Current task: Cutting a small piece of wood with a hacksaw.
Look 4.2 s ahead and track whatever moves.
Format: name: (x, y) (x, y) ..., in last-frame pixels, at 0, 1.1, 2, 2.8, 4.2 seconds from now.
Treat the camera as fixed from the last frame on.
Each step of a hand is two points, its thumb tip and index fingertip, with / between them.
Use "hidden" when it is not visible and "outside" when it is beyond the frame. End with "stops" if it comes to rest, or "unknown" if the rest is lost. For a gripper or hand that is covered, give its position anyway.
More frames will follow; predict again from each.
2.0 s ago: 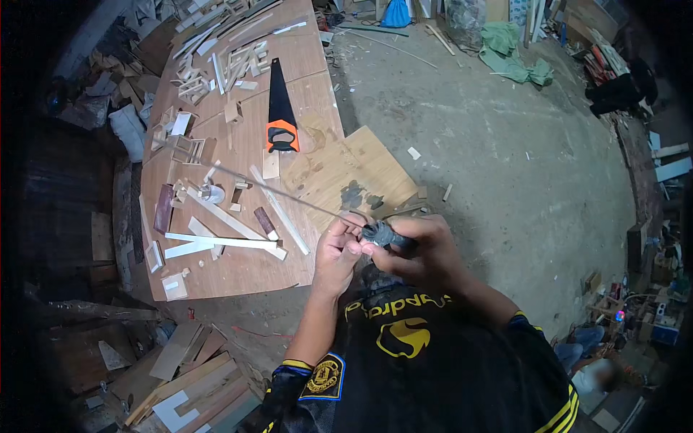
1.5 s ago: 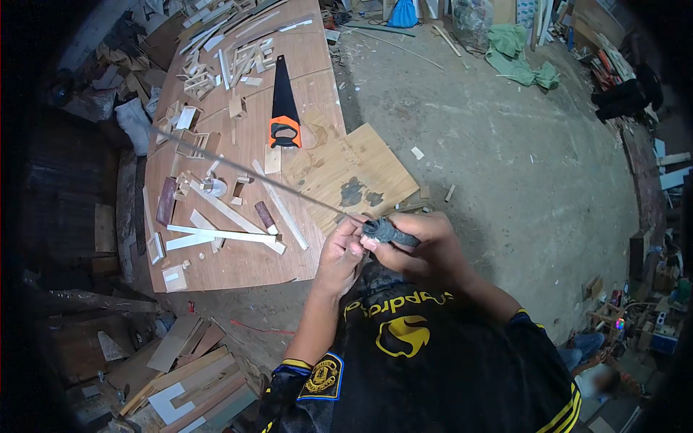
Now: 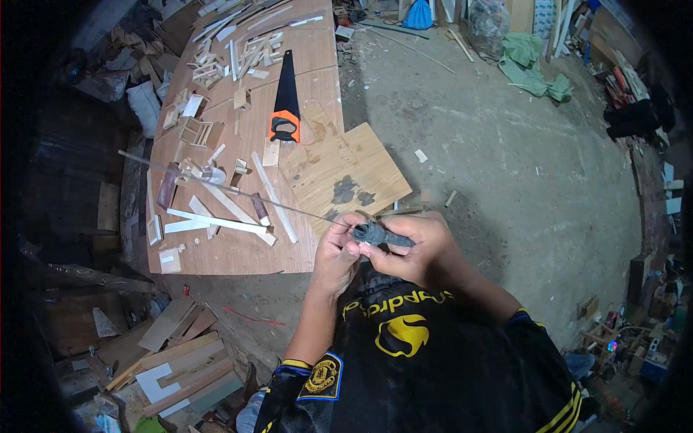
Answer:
hacksaw blade with dark wrapped handle: (309, 214) (288, 196) (373, 125) (424, 211) (461, 182)
stained plywood board: (342, 176) (342, 176) (342, 176) (356, 189) (375, 211)
left hand: (350, 247)/(361, 222) (309, 232)/(333, 211) (302, 199)/(309, 205) (341, 185)/(327, 159) (312, 143)/(306, 129)
right hand: (370, 254)/(373, 239) (332, 248)/(334, 230) (372, 194)/(375, 183) (394, 217)/(396, 226) (431, 201)/(442, 206)

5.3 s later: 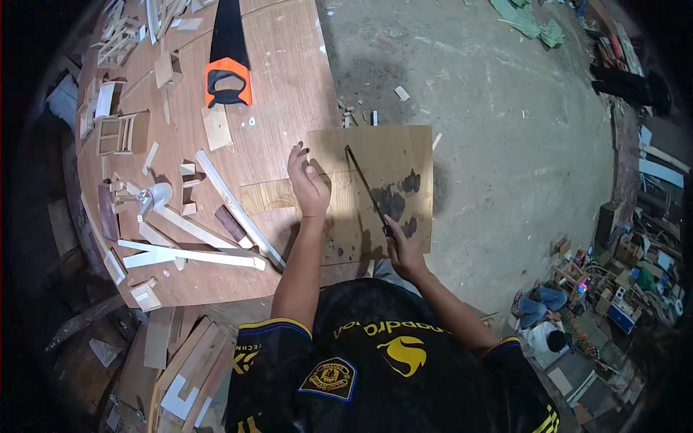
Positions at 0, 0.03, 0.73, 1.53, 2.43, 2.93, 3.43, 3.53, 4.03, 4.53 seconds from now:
hacksaw blade with dark wrapped handle: (371, 195) (371, 197) (399, 158) (379, 152) (375, 151) (373, 149) (370, 141) (369, 139) (367, 132) (368, 133)
left hand: (309, 167)/(304, 153) (309, 167)/(305, 153) (362, 154)/(357, 135) (361, 158)/(361, 135) (361, 156)/(362, 134) (361, 157)/(360, 132) (360, 157)/(357, 133) (360, 159)/(358, 133) (359, 161)/(359, 134) (363, 157)/(360, 132)
right hand: (389, 239)/(388, 220) (389, 243)/(388, 222) (419, 204)/(416, 175) (392, 193)/(392, 162) (386, 188)/(388, 160) (383, 191)/(386, 159) (381, 170)/(383, 153) (379, 167)/(381, 155) (380, 149)/(382, 149) (384, 167)/(382, 152)

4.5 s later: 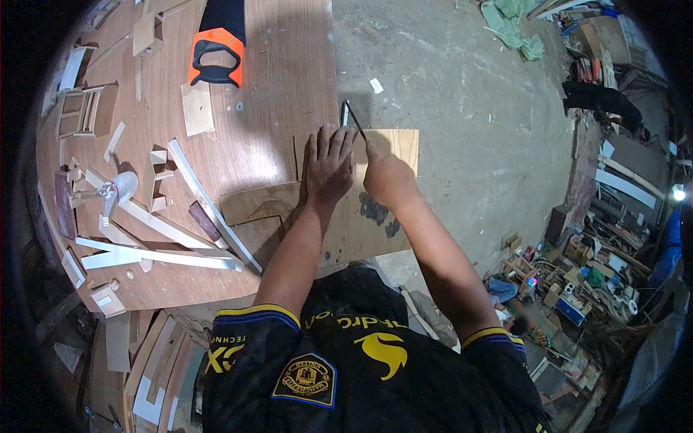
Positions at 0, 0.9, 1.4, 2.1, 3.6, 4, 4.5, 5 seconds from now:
left hand: (351, 155)/(351, 129) (340, 141)/(340, 119) (343, 140)/(341, 117) (346, 134)/(339, 111) stops
right hand: (376, 169)/(372, 153) (366, 172)/(363, 148) (363, 161)/(359, 141) (352, 167)/(356, 140) (364, 174)/(361, 151) (369, 163)/(367, 152) (381, 159)/(372, 150) (372, 164)/(371, 159)

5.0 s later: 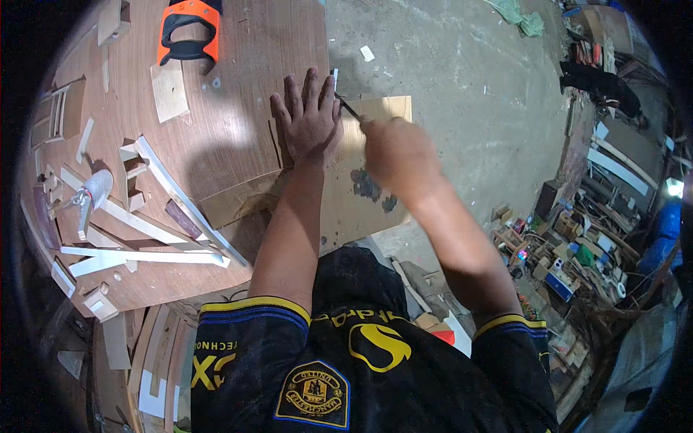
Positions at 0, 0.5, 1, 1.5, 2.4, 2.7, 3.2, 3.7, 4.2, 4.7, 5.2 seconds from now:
left hand: (336, 104)/(331, 78) (340, 101)/(334, 77) (337, 105)/(331, 80) (331, 124)/(320, 97) unknown
right hand: (371, 141)/(369, 135) (380, 130)/(371, 122) (361, 137)/(358, 134) (354, 142)/(353, 122) (366, 143)/(360, 125) (360, 151)/(353, 127) (365, 145)/(353, 116) (364, 142)/(358, 122) (365, 133)/(356, 119) (360, 148)/(354, 123) (352, 151)/(347, 124)

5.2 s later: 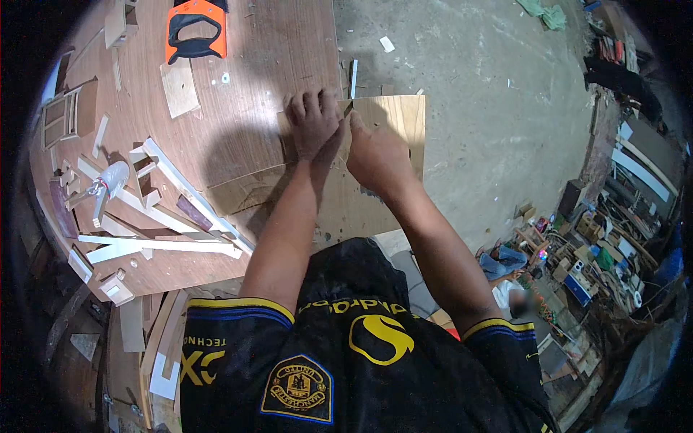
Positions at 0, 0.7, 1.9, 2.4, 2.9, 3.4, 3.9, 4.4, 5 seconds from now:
hacksaw blade with dark wrapped handle: (352, 104) (350, 107) (355, 111) (356, 106) (361, 114) (359, 113) (357, 108) (359, 117) (357, 116)
left hand: (339, 104)/(328, 92) (343, 95)/(336, 71) (345, 95)/(343, 73) (349, 93)/(346, 69) (347, 94)/(343, 69) (344, 93)/(344, 68) (344, 91)/(343, 71) (341, 93)/(338, 72) (348, 113)/(334, 87)
right hand: (362, 144)/(358, 117) (366, 142)/(358, 116) (372, 131)/(369, 128) (372, 125)/(368, 122) (380, 133)/(370, 125) (378, 144)/(366, 122) (371, 138)/(362, 117) (377, 137)/(366, 120) (366, 146)/(361, 127)

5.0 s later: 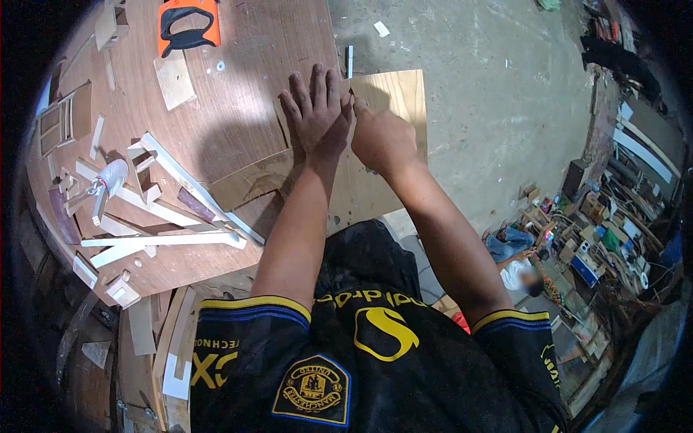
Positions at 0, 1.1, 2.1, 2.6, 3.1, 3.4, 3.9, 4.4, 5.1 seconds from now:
hacksaw blade with dark wrapped handle: (353, 95) (357, 102) (362, 106) (353, 100) (360, 106) (354, 99) (360, 105) (360, 106) (365, 117)
right hand: (365, 125)/(358, 106) (372, 118)/(368, 115) (386, 124)/(372, 109) (367, 114)/(368, 118) (382, 124)/(370, 110) (372, 117)/(364, 109) (379, 120)/(373, 115) (376, 119)/(372, 119) (391, 135)/(377, 121)

